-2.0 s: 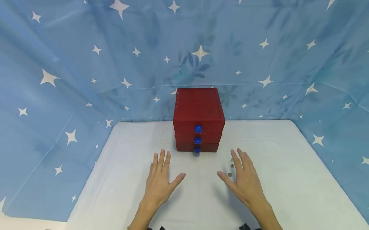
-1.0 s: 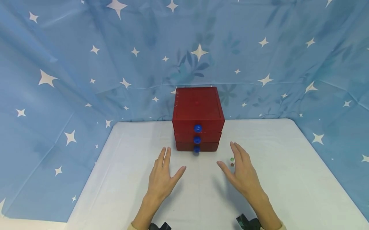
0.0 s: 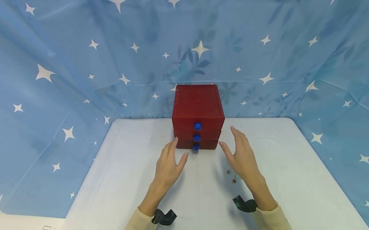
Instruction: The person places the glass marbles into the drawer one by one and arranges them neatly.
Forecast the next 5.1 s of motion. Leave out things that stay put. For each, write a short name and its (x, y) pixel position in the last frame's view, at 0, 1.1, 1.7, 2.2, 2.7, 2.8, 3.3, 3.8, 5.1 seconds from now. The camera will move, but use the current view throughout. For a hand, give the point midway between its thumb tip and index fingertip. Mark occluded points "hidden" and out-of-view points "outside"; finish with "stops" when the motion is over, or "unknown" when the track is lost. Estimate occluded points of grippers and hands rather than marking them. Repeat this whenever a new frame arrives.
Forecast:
red drawer with blue knob: (198, 125) (198, 125) (198, 125) (198, 125) (199, 125) (199, 125) (199, 127) (199, 130) (200, 134)
left hand: (185, 146) (195, 132) (201, 129) (202, 127) (203, 127) (203, 128) (203, 130) (203, 135) (204, 144)
right hand: (230, 136) (229, 120) stops

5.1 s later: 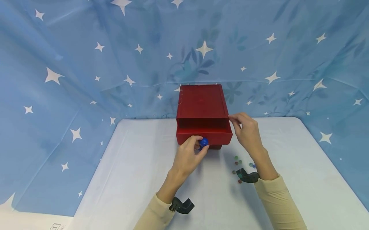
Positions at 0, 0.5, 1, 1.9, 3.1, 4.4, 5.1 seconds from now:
left hand: (209, 144) (209, 147) (209, 148) (204, 151) (178, 119) stops
right hand: (233, 118) (233, 118) (233, 118) (233, 119) (238, 124) (248, 136) (250, 143)

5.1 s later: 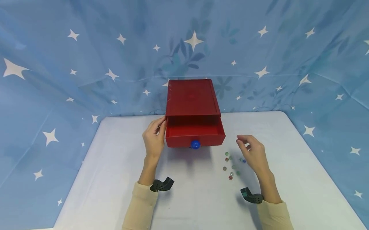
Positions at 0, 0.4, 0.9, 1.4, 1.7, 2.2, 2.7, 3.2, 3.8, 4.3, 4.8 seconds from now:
green glass marble: (227, 154) (227, 154) (227, 154) (226, 153) (226, 154) (228, 149) (232, 143) (236, 139) (230, 126) (220, 125) (216, 130)
right hand: (241, 139) (237, 145) (232, 152) (230, 154) (230, 154) (232, 149) (235, 143) (240, 140) (233, 128) (224, 127) (222, 126)

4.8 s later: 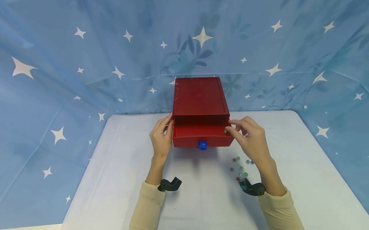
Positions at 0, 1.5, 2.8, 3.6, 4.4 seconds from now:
right hand: (232, 127) (244, 131) (247, 136) (246, 138) (245, 143)

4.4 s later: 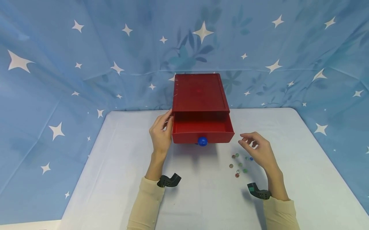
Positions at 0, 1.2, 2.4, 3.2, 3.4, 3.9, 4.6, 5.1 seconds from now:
pale green glass marble: (237, 155) (237, 155) (237, 154) (238, 152) (239, 149) (242, 143) stops
right hand: (245, 140) (244, 147) (240, 156) (242, 153) (242, 151) (245, 144) stops

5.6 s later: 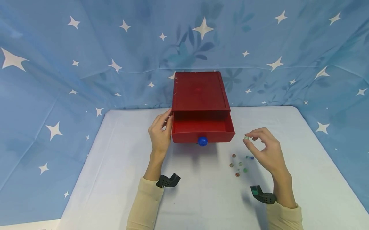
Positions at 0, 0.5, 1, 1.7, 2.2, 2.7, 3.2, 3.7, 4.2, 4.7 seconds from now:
pale green glass marble: (247, 138) (248, 132) (244, 127) (235, 125) (231, 123) hidden hidden hidden hidden hidden
right hand: (250, 139) (251, 133) (246, 129) (238, 126) (234, 125) (233, 125) (234, 126) (235, 125) (239, 125) (242, 127)

